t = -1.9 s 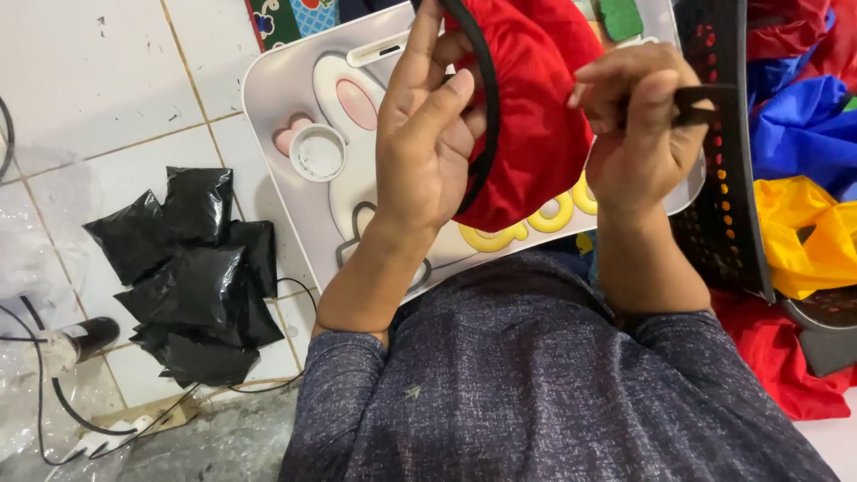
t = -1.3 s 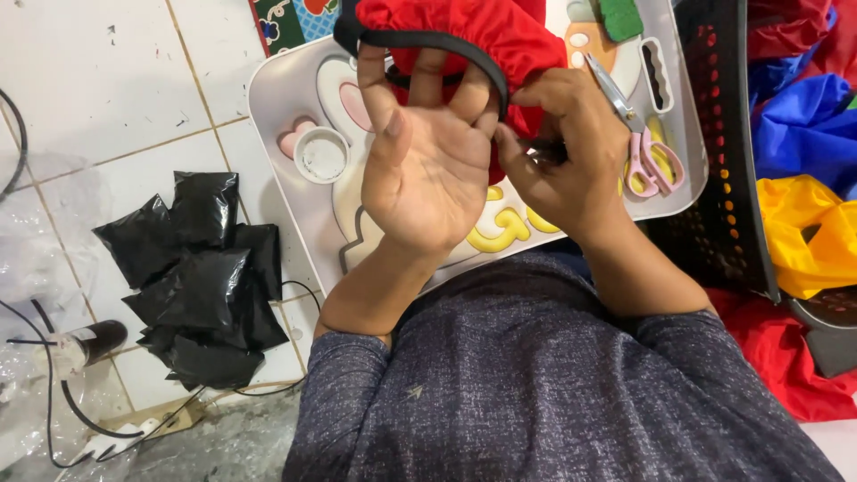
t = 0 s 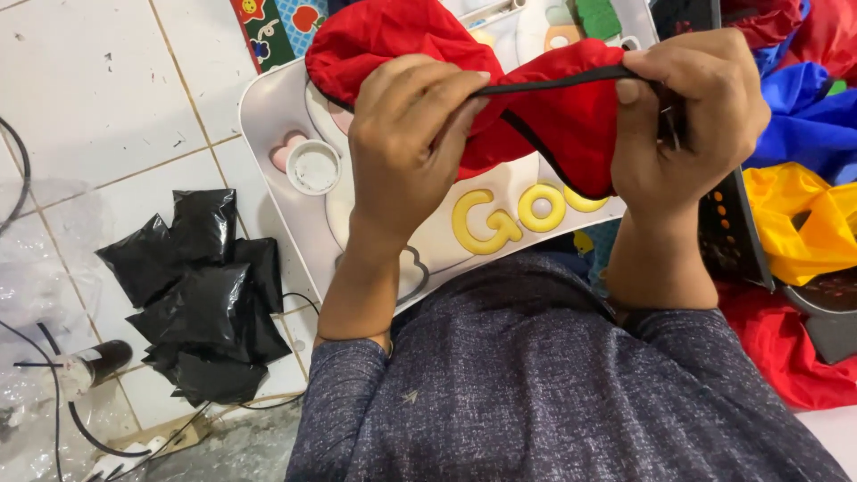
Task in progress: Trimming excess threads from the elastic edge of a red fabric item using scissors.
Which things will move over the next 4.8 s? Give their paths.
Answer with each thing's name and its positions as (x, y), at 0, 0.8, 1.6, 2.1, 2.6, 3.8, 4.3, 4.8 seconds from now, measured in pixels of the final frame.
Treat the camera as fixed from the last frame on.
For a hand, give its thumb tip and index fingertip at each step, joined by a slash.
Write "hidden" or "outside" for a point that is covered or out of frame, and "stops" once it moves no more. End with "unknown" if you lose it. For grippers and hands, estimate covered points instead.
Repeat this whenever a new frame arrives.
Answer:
red fabric cover with black elastic edge: (493, 96) (462, 97) (454, 121) (394, 65) (425, 111) (401, 114) (370, 115) (380, 115)
black thread snips: (671, 120) (661, 116) (590, 125) (511, 148) (556, 106) (572, 119) (511, 152) (474, 143)
left hand: (484, 98)/(483, 78) (474, 128)/(475, 108) (410, 89)/(407, 101) (537, 200)/(488, 53) (366, 107)/(392, 72) (332, 140)/(292, 161) (331, 198)/(359, 140) (316, 164)/(361, 136)
right hand: (617, 71)/(641, 65) (605, 55)/(618, 62) (581, 65)/(582, 78) (491, 98)/(500, 102) (526, 61)/(529, 64) (535, 83)/(539, 85) (479, 111)/(461, 95) (455, 155)/(416, 135)

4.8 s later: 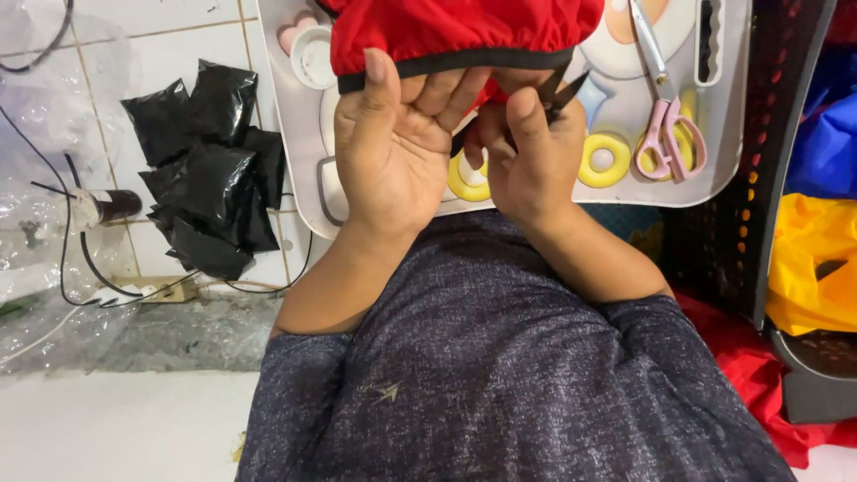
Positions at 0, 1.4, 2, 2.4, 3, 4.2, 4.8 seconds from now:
red fabric cover with black elastic edge: (462, 27) (391, 45) (399, 62) (401, 82) (382, 93) (392, 113) (409, 128)
black thread snips: (560, 94) (557, 55) (553, 68) (544, 65) (525, 81) (544, 66) (621, 37)
left hand: (371, 71)/(435, 48) (321, 92)/(379, 59) (346, 87)/(380, 97) (318, 95)/(352, 106) (356, 139)/(375, 126) (281, 108)/(280, 106) (179, 123)/(189, 118)
right hand: (535, 103)/(491, 65) (531, 32)/(509, 41) (491, 64)/(504, 71) (480, 36)/(498, 49) (476, 60)/(472, 43) (511, 56)/(498, 32) (587, 51)/(582, 35)

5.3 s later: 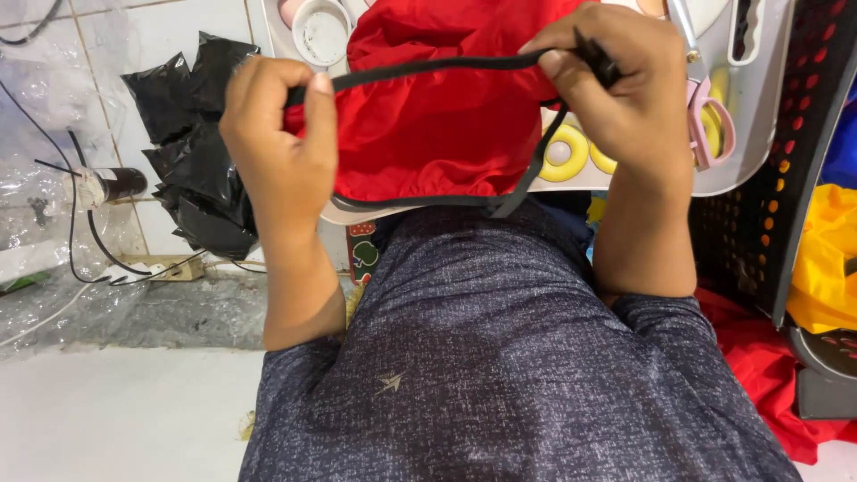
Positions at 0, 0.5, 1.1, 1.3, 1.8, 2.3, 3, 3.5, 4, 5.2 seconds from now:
red fabric cover with black elastic edge: (435, 110) (463, 120) (468, 144) (467, 149) (460, 143) (457, 132) (460, 114) (437, 80) (457, 122) (451, 117)
black thread snips: (596, 60) (554, 63) (540, 78) (538, 68) (545, 60) (545, 89) (578, 52) (521, 92) (528, 57) (501, 115)
left hand: (321, 82)/(315, 93) (459, 97)/(458, 109) (468, 123)/(451, 109) (466, 118)/(442, 106) (465, 115)/(470, 110) (438, 99)/(452, 90) (440, 98)/(441, 95) (447, 125)/(411, 87) (468, 98)/(465, 72) (460, 93)/(442, 90)
right hand: (552, 65)/(537, 51) (492, 104)/(526, 57) (512, 119)/(508, 94) (511, 117)/(509, 91) (480, 94)/(510, 61) (503, 89)/(513, 66) (549, 82)/(571, 12) (504, 124)/(506, 57) (516, 94)/(532, 51) (489, 134)/(505, 90)

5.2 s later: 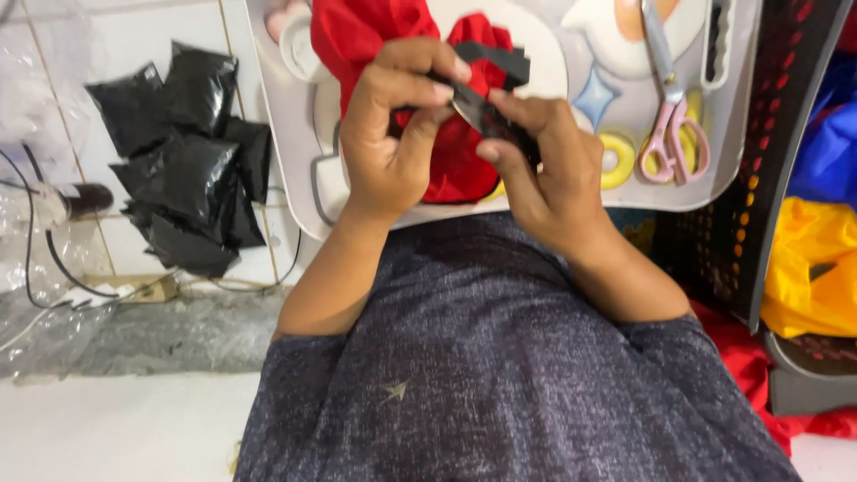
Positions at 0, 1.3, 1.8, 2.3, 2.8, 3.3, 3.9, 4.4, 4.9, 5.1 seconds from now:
red fabric cover with black elastic edge: (449, 127) (473, 48) (487, 47) (495, 40) (508, 19) (497, 43) (479, 52) (468, 72) (474, 72) (478, 74)
black thread snips: (495, 123) (538, 43) (547, 46) (551, 48) (610, 52) (583, 53) (596, 17) (535, 52) (560, 61) (541, 64)
left hand: (457, 103)/(440, 100) outside (505, 4)/outside (518, 14)/outside (508, 6)/outside (528, 16)/outside (499, 12)/outside (493, 27)/(454, 7) (498, 34)/(458, 17) (499, 37)/(459, 24)
right hand: (483, 142)/(500, 99) (513, 65)/(562, 19) (520, 65)/(571, 30) (530, 71)/(576, 37) (587, 75)/(637, 35) (541, 83)/(588, 6) (576, 48)/outside (515, 84)/(557, 30) (540, 91)/(579, 48) (521, 86)/(558, 59)

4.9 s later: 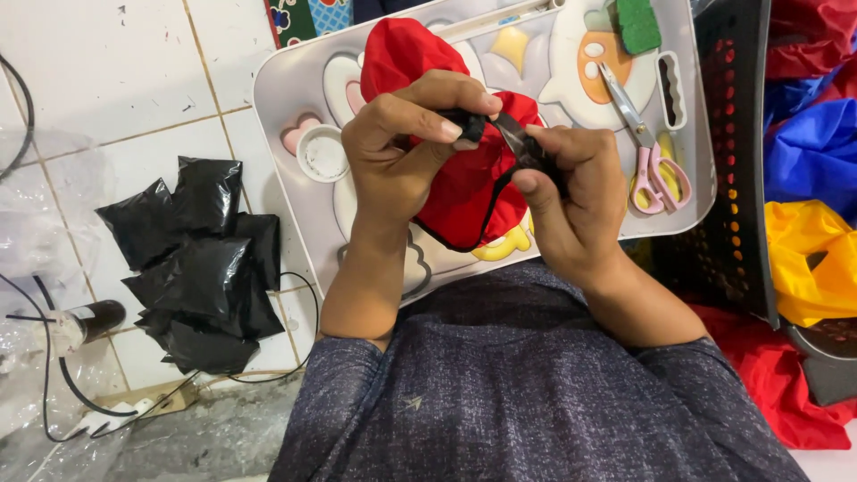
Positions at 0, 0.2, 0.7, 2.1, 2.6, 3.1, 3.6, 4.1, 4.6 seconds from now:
red fabric cover with black elastic edge: (462, 174) (465, 175) (466, 179) (477, 190) (483, 186) (477, 190) stops
black thread snips: (528, 150) (513, 154) (525, 156) (611, 64) (617, 115) (538, 148) (550, 149) (555, 145) (543, 144)
left hand: (475, 144)/(443, 139) (476, 145)/(445, 144) (478, 144)/(446, 140) (505, 164)/(480, 115) (485, 140)/(482, 96) (484, 140)/(481, 91) (491, 146)/(482, 96) (495, 142)/(482, 97) (499, 149)/(484, 102)
right hand: (516, 175)/(540, 139) (500, 172)/(525, 149) (513, 169)/(537, 143) (614, 86)/(612, 61) (599, 126)/(638, 97) (525, 155)/(556, 132) (534, 155)/(566, 137) (535, 154)/(570, 136) (530, 150)/(562, 136)

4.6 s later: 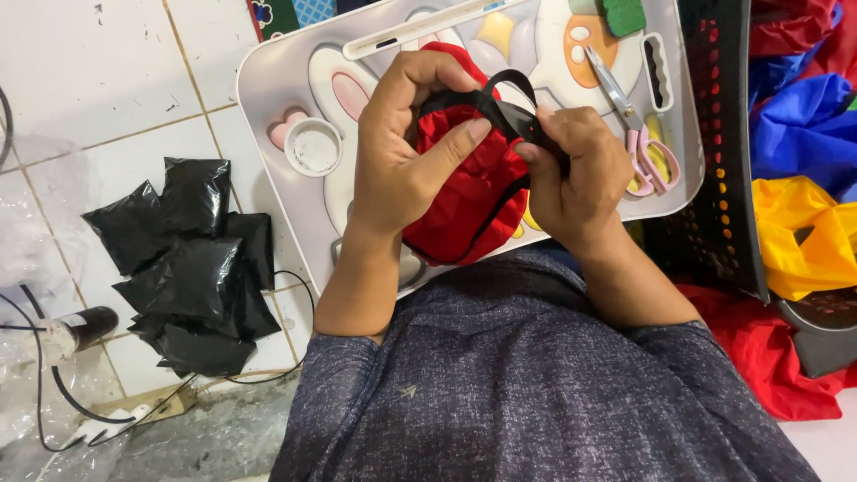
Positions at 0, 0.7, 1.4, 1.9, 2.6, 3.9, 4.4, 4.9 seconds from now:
black thread snips: (530, 130) (538, 130) (560, 126) (548, 126) (536, 131) (537, 130) (520, 121) (534, 124)
left hand: (484, 135)/(465, 86) (487, 131)/(465, 88) (489, 128)/(467, 83) (483, 120)/(481, 76) (483, 126)/(480, 81) (483, 115)/(463, 74) (485, 118)/(458, 68) (491, 115)/(466, 83)
right hand: (518, 136)/(548, 120) (520, 149)/(555, 120) (540, 136)/(574, 114) (537, 136)/(563, 111) (525, 140)/(550, 122) (522, 142)/(555, 115) (516, 132)/(536, 111) (517, 136)/(554, 108)

